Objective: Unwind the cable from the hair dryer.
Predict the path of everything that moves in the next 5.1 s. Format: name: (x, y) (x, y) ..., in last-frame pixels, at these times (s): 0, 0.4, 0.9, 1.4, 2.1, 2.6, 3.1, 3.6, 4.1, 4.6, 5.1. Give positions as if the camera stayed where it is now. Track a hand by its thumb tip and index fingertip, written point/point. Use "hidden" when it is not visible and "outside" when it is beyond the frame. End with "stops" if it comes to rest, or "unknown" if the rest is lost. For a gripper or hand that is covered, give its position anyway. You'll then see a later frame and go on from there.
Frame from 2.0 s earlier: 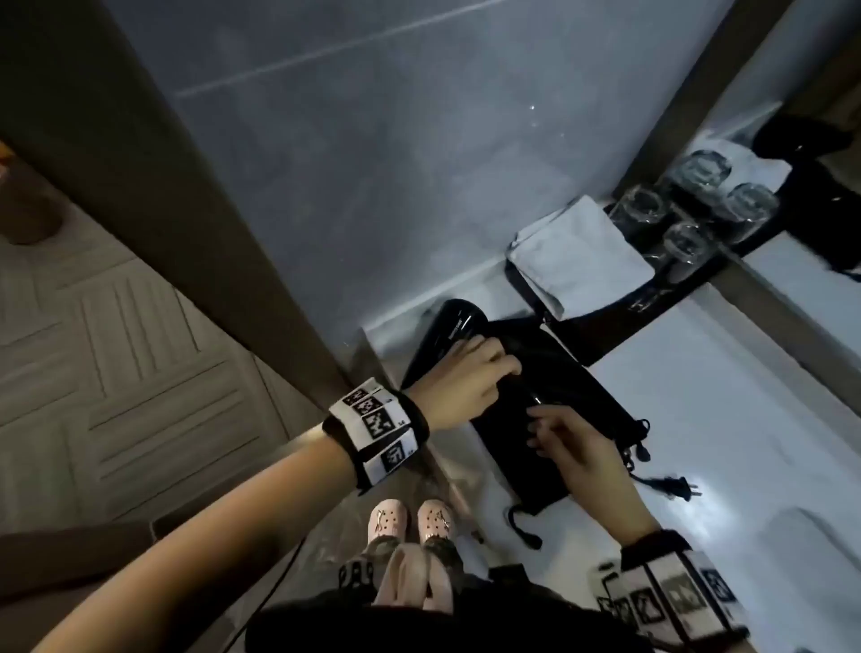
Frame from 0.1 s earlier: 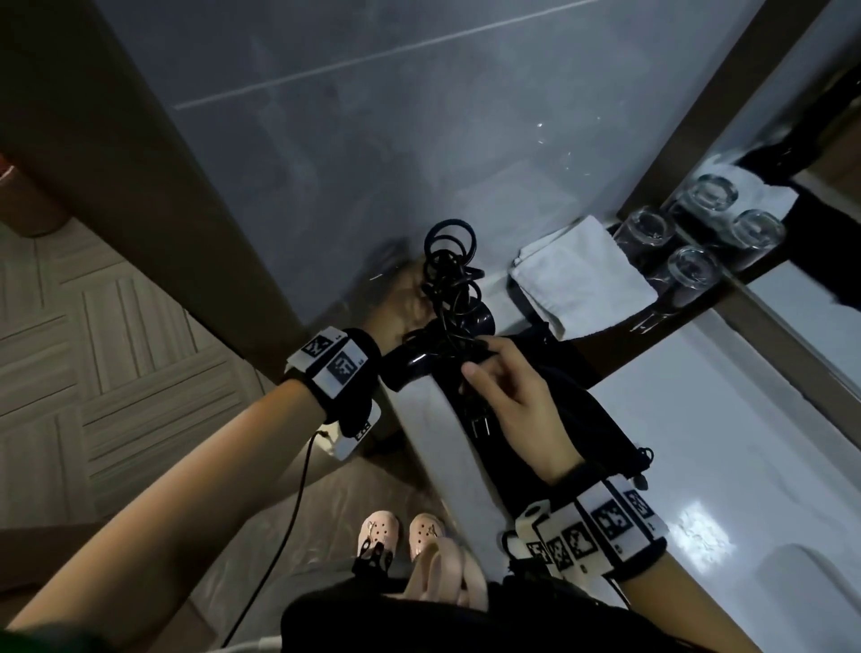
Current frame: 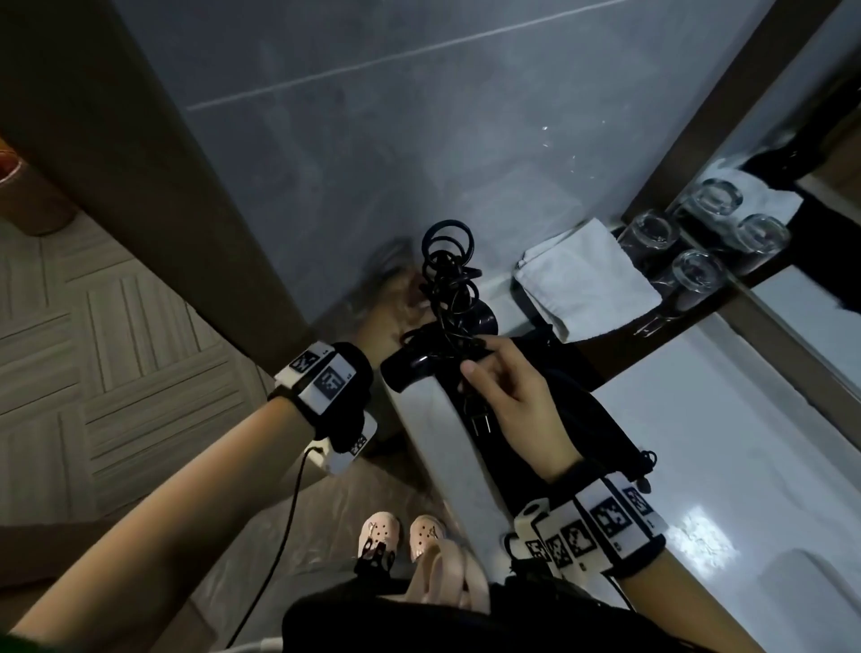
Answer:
black hair dryer with cord: (449, 330) (440, 320) (437, 326) (438, 329) (446, 332) (444, 327) (439, 323) (450, 324) (440, 329) (440, 328) (434, 321)
left hand: (419, 290)/(434, 284) (410, 352)/(415, 330) (413, 352)/(414, 322) (431, 369)/(425, 339) (434, 375)/(433, 355) (452, 413)/(461, 356) (443, 383)/(440, 359) (440, 352)/(448, 348) (381, 319)/(393, 322) (410, 370)/(420, 363) (424, 387)/(429, 386)
right hand: (464, 366)/(465, 345) (448, 346)/(450, 330) (437, 408)/(449, 315) (455, 359)/(459, 314) (463, 352)/(466, 355) (456, 360)/(454, 354) (433, 392)/(433, 343) (432, 374)/(413, 357) (465, 393)/(453, 381) (454, 410)/(447, 359) (437, 373)/(442, 340)

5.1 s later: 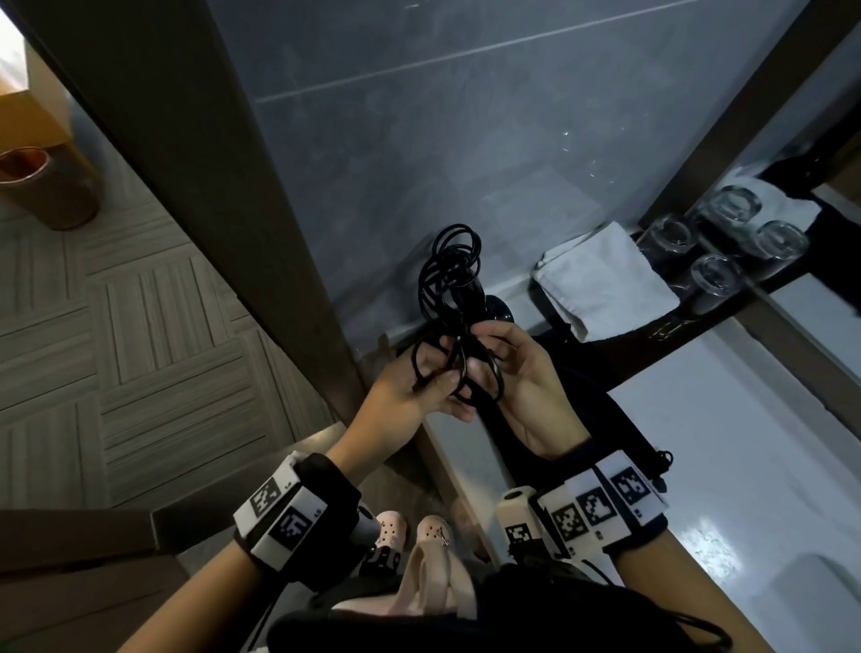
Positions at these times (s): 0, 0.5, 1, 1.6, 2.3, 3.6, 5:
left hand: (452, 376)/(457, 374) (438, 376)/(448, 341) (459, 348)/(467, 341) (463, 342)/(470, 338) (464, 345)/(463, 337) (460, 343)/(464, 338) (453, 342)/(446, 347)
right hand: (465, 362)/(470, 331) (473, 369)/(464, 337) (481, 376)/(460, 346) (476, 354)/(477, 332) (472, 351)/(471, 344) (474, 351)/(471, 326) (539, 298)/(535, 317)

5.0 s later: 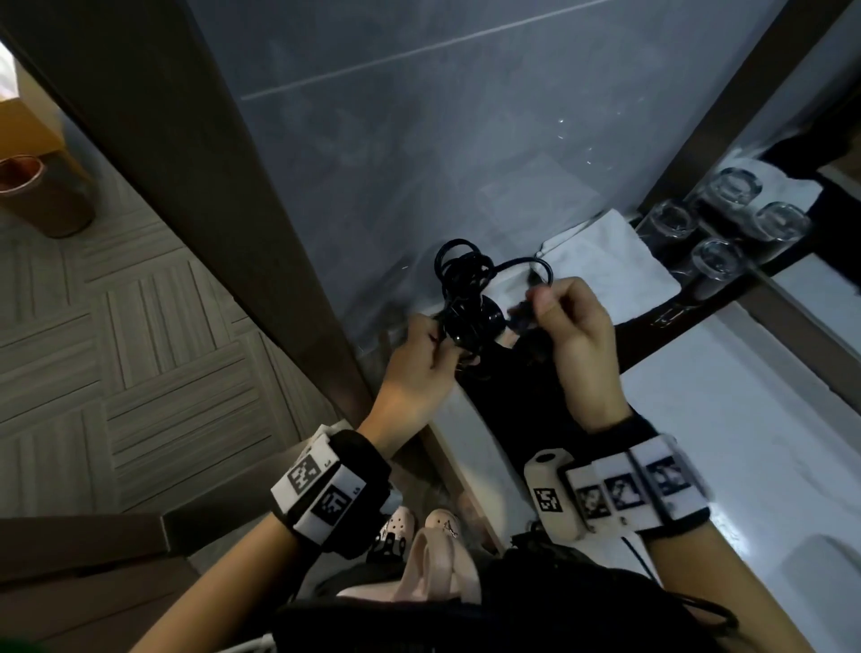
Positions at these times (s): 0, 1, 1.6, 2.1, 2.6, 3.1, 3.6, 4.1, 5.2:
black hair dryer with cord: (471, 318) (460, 319) (473, 329) (473, 328) (476, 329) (482, 328) (480, 336) (495, 340) (485, 348)
left hand: (452, 336)/(446, 341) (473, 390)/(472, 335) (453, 326)/(467, 332) (455, 342)/(462, 317) (456, 316)/(480, 290) (470, 327)/(477, 314) (482, 308)/(472, 304) (481, 314)/(483, 326) (473, 340)/(478, 328)
right hand: (538, 289)/(534, 308) (473, 340)/(480, 349) (483, 374)/(491, 375) (490, 361)/(485, 382) (486, 364)/(479, 380) (490, 344)/(500, 343) (487, 381)/(494, 363) (493, 365)/(518, 352) (501, 345)/(491, 320)

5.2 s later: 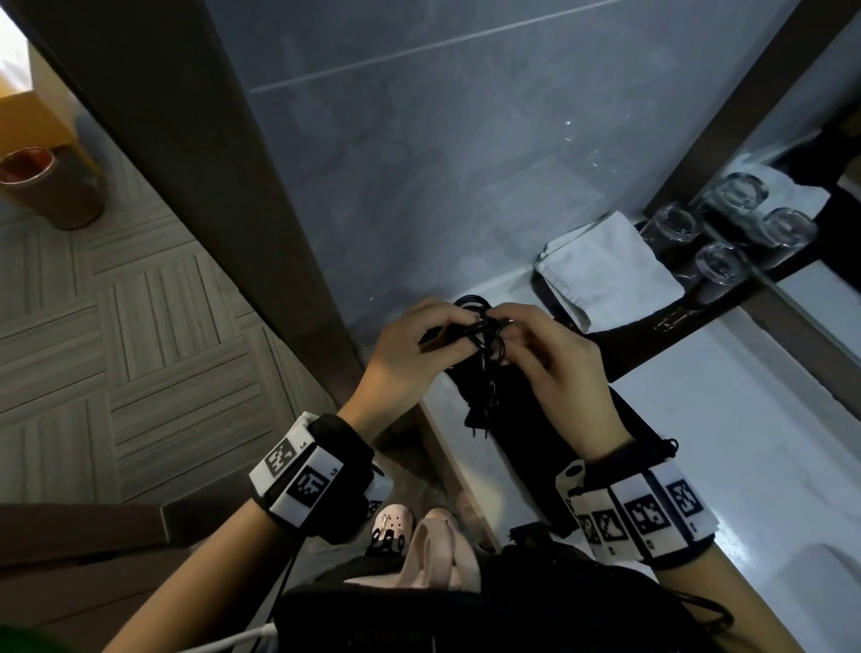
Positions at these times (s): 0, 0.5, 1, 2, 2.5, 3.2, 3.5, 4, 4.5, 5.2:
black hair dryer with cord: (486, 345) (481, 344) (470, 343) (489, 348) (485, 348) (483, 352) (484, 345) (479, 335) (483, 331) (473, 327)
left hand: (474, 337)/(479, 325) (468, 327)/(479, 318) (450, 321)/(464, 311) (498, 361)/(495, 331) (488, 364)/(485, 332) (488, 366)/(492, 335) (485, 366)/(492, 324) (493, 350)/(498, 316) (492, 339)/(491, 312) (480, 333)/(481, 316)
right hand: (502, 342)/(493, 318) (511, 320)/(510, 322) (496, 322)/(499, 310) (525, 301)/(534, 313) (526, 296)/(531, 307) (505, 304)/(503, 315) (515, 312)/(517, 312) (496, 329)/(502, 317) (504, 306)/(504, 310) (540, 294)/(538, 283)

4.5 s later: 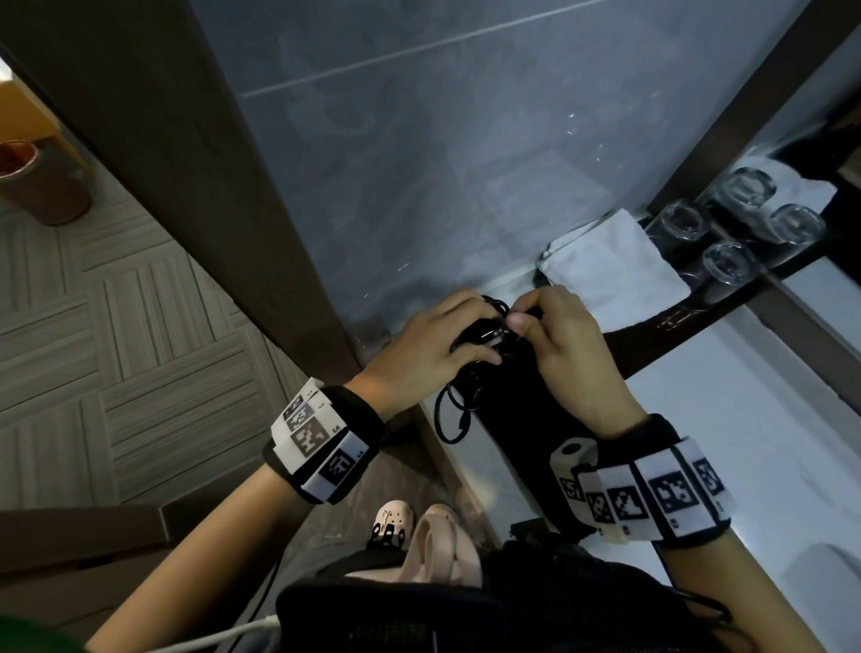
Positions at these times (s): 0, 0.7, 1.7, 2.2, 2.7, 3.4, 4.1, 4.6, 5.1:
black hair dryer with cord: (490, 341) (479, 337) (473, 330) (481, 333) (475, 330) (477, 323) (471, 323) (468, 320) (477, 320)
left hand: (499, 349)/(498, 321) (487, 343)/(487, 325) (457, 330)/(469, 273) (476, 334)/(487, 286) (442, 317)/(444, 286) (436, 356)/(461, 307) (424, 332)/(447, 297) (456, 333)/(470, 297) (457, 315)/(460, 298)
right hand: (511, 314)/(511, 318) (550, 304)/(547, 292) (542, 349)/(554, 325) (518, 350)/(528, 353) (500, 334)/(505, 350) (525, 285)/(527, 268) (566, 262)/(545, 242) (479, 334)/(460, 316) (452, 355)/(484, 273)

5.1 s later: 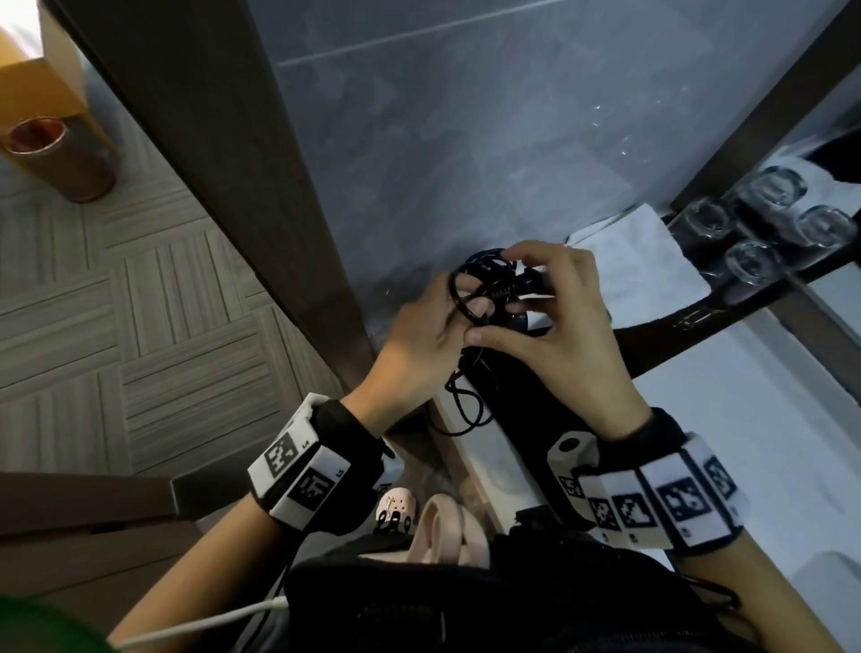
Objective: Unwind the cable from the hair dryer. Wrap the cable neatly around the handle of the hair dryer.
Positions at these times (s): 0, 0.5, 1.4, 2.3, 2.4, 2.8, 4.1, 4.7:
left hand: (474, 299)/(479, 282) (446, 312)/(465, 299) (504, 340)/(501, 328) (493, 308)/(467, 242) (497, 327)/(474, 282) (506, 343)/(529, 350) (433, 238)/(448, 251) (436, 251)/(449, 266)
right hand: (468, 337)/(504, 257) (520, 284)/(523, 252) (480, 310)/(489, 283) (551, 270)/(542, 308) (625, 233)/(585, 275) (674, 232)/(624, 243) (588, 358)/(575, 338) (518, 336)/(539, 328)

